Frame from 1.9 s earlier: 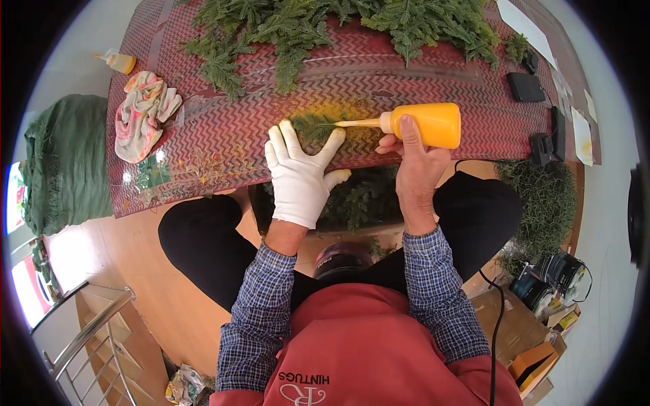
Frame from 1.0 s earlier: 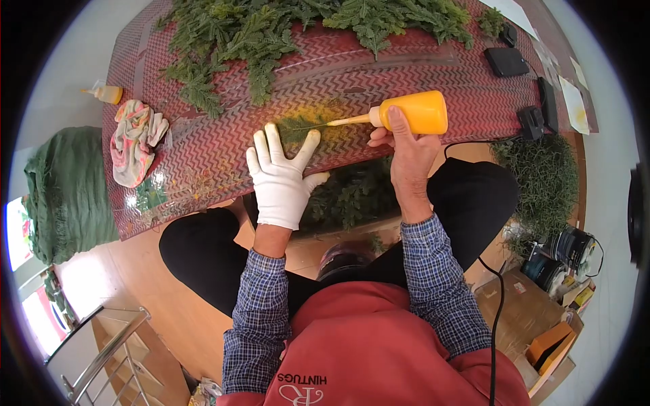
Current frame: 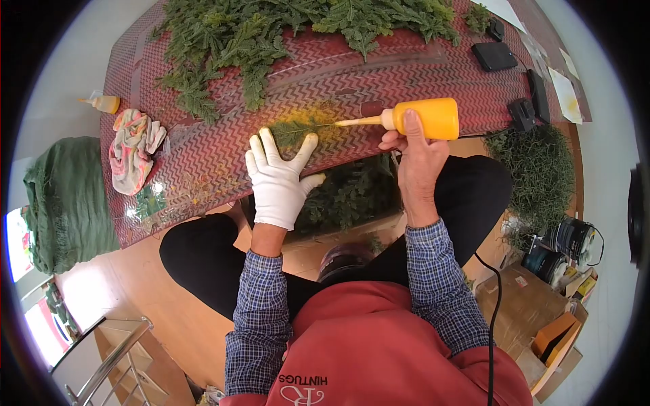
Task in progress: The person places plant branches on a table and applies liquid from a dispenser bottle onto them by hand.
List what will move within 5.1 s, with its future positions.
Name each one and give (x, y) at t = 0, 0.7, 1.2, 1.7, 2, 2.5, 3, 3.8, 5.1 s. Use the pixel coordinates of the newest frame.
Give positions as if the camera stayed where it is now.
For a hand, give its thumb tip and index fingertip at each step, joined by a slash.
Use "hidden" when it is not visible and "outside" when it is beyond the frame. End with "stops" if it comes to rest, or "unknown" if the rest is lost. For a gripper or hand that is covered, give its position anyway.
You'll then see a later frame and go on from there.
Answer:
large yellow squeeze bottle: (422, 119) (401, 115) (382, 116) (428, 116) (499, 117) (503, 118) (499, 117) (491, 116) (474, 111)
green fir sprig: (289, 133) (287, 133) (286, 132) (286, 132) (313, 130) (325, 173) hidden hidden hidden
green fir sprig: (254, 86) (254, 86) (254, 86) (254, 86) (254, 86) (254, 86) (256, 92) (289, 125) (282, 156)
green fir sprig: hidden hidden hidden hidden hidden hidden hidden (274, 91) (319, 147)
green fir sprig: hidden hidden hidden hidden hidden hidden hidden (256, 86) (274, 88)
right hand: (407, 112)/(397, 111) (386, 110)/(377, 110) (361, 112)/(356, 111) (411, 109)/(401, 107) (496, 109)/(479, 101) (510, 113)/(488, 102) (502, 110)/(481, 102) (495, 109)/(476, 102) (479, 103)/(457, 97)

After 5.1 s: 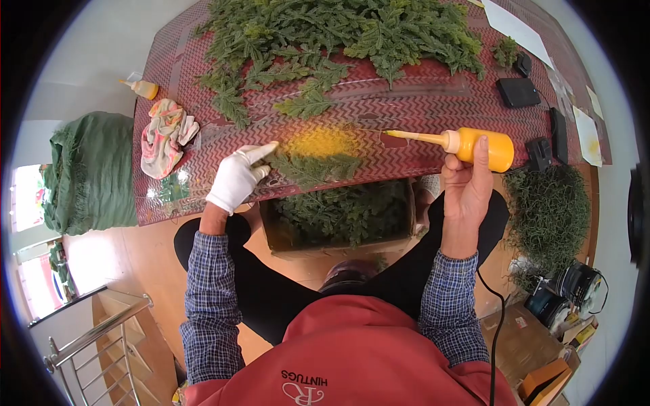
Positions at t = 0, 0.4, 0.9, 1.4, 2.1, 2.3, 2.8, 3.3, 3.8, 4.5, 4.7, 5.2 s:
large yellow squeeze bottle: (481, 148) (389, 149) (407, 126) (404, 86) (363, 82) (403, 131) (369, 163) (381, 163) (405, 165) (418, 163) (427, 164) (420, 159)
green fir sprig: (337, 165) (339, 167) (342, 159) (312, 117) (288, 90) stops
green fir sprig: (306, 104) (306, 104) (306, 104) (306, 104) (310, 82) (320, 75) stops
left hand: (261, 165)/(274, 144) (316, 212)/(319, 175) (322, 207)/(322, 171) (330, 199)/(325, 163) (331, 203)/(325, 165) (330, 200)/(318, 161) (326, 203)/(319, 167) (329, 206)/(324, 169) stops
right hand: (487, 141)/(467, 133) (391, 146)/(369, 141) (413, 124)/(383, 118) (423, 87)/(384, 71) (377, 76)/(345, 73) (399, 127)/(383, 119) (346, 164)/(347, 158) (361, 162)/(360, 156) (389, 162)/(386, 158) (402, 160)/(398, 156) (413, 159)/(407, 155) (407, 157)/(401, 154)

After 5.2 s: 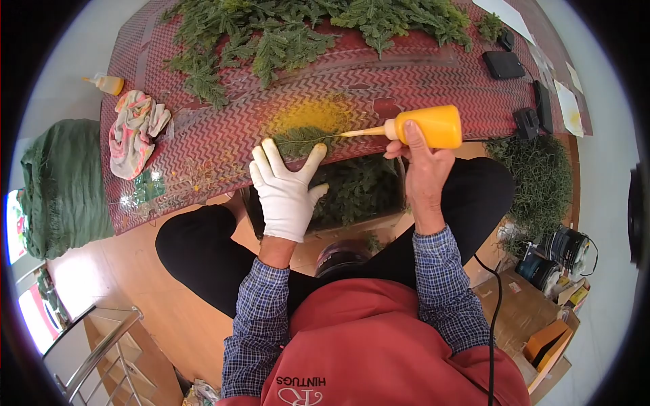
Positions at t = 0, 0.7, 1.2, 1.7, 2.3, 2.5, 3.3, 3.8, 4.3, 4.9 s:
large yellow squeeze bottle: (427, 127) (457, 128) (492, 130) (486, 126) (483, 127) (479, 127) (434, 135) (426, 134) (394, 125) (395, 123)
green fir sprig: (302, 141) (301, 144) (350, 198) hidden hidden hidden hidden hidden hidden hidden
green fir sprig: (268, 59) (268, 59) (268, 59) (271, 55) (308, 128) (314, 133) (309, 140) (308, 139) (322, 140) (318, 140)
left hand: (320, 184)/(319, 144) (314, 186)/(306, 138) (319, 200)/(329, 189) (276, 44)/(258, 39) (307, 142)/(306, 100) (281, 124)/(264, 76) (331, 176)/(327, 134) (332, 177)/(329, 134) (327, 169)/(312, 124) (319, 185)/(304, 142)
right hand: (413, 124)/(405, 122) (445, 119)/(435, 116) (489, 123)/(474, 115) (485, 121)/(470, 113) (482, 121)/(466, 115) (477, 120)/(462, 115) (420, 130)/(410, 126) (417, 126)/(404, 123) (392, 120)/(374, 115) (392, 120)/(376, 114)

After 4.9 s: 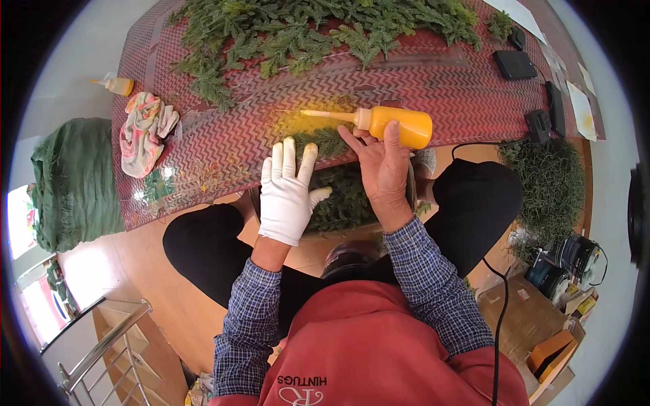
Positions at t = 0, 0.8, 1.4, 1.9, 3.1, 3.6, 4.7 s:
large yellow squeeze bottle: (398, 126) (438, 103) (432, 106) stops
green fir sprig: (321, 143) (300, 134) (315, 156) (307, 145) (307, 140) (306, 142) (296, 143)
left hand: (323, 188)/(308, 145) (286, 149)/(287, 125) (281, 178)/(300, 151) (271, 172)/(272, 153) (273, 153)/(268, 135) (276, 154)/(271, 137) (266, 147)/(257, 129)
right hand: (395, 123)/(378, 117) (450, 110)/(424, 93) (337, 114)/(333, 115) (336, 115)/(336, 116) (332, 126)/(337, 113) (330, 130)/(339, 121) (322, 142)/(294, 141)

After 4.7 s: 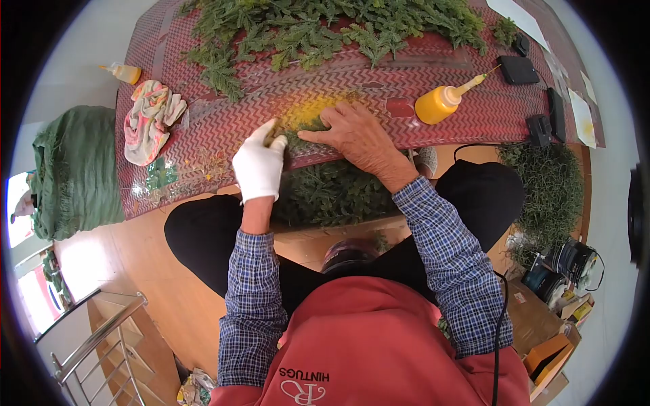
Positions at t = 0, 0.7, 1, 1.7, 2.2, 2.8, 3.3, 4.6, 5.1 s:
large yellow squeeze bottle: (438, 105) (438, 105) (438, 105) (442, 117) (386, 129) (408, 128) (441, 131) (438, 126) (392, 120)
green fir sprig: (305, 135) (315, 131) stops
left hand: (275, 137)/(266, 119) (341, 173)/(325, 130) (341, 171)/(326, 130) (337, 172)/(326, 131) (337, 173)/(326, 134) stops
right hand: (331, 134)/(303, 132) (339, 124)/(335, 98) (451, 120)/(404, 102) (445, 115)/(423, 102) (365, 128)/(366, 120) (391, 123)/(391, 117) (426, 123)/(422, 119) (424, 119)/(420, 116) (376, 117)/(375, 114)

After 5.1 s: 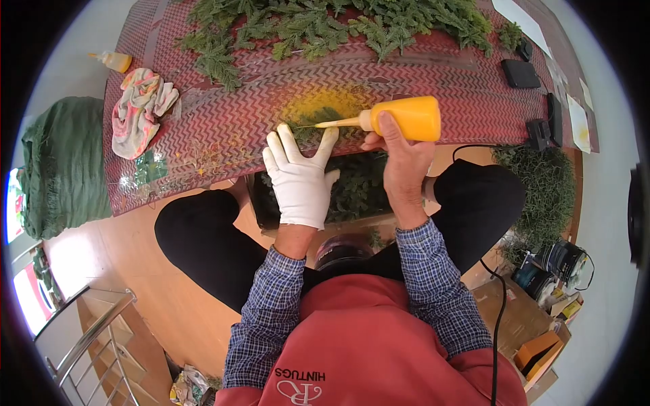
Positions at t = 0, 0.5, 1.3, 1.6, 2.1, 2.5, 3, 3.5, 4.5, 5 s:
large yellow squeeze bottle: (403, 119) (465, 136) (527, 147) (523, 141) (420, 118) (404, 108) (404, 107) (401, 107) (441, 123) (413, 111)
green fir sprig: (377, 32) (377, 32) (387, 33) (376, 46) (335, 123) (334, 117) (334, 112) (331, 116) (322, 119) (327, 116)
right hand: (388, 114)/(385, 111) (456, 125)/(449, 122) (527, 140)/(517, 131) (524, 136)/(513, 126) (415, 112)/(406, 99) (393, 102)/(387, 91) (395, 102)/(386, 91) (390, 102)/(383, 92) (426, 117)/(414, 108) (392, 108)/(390, 105)

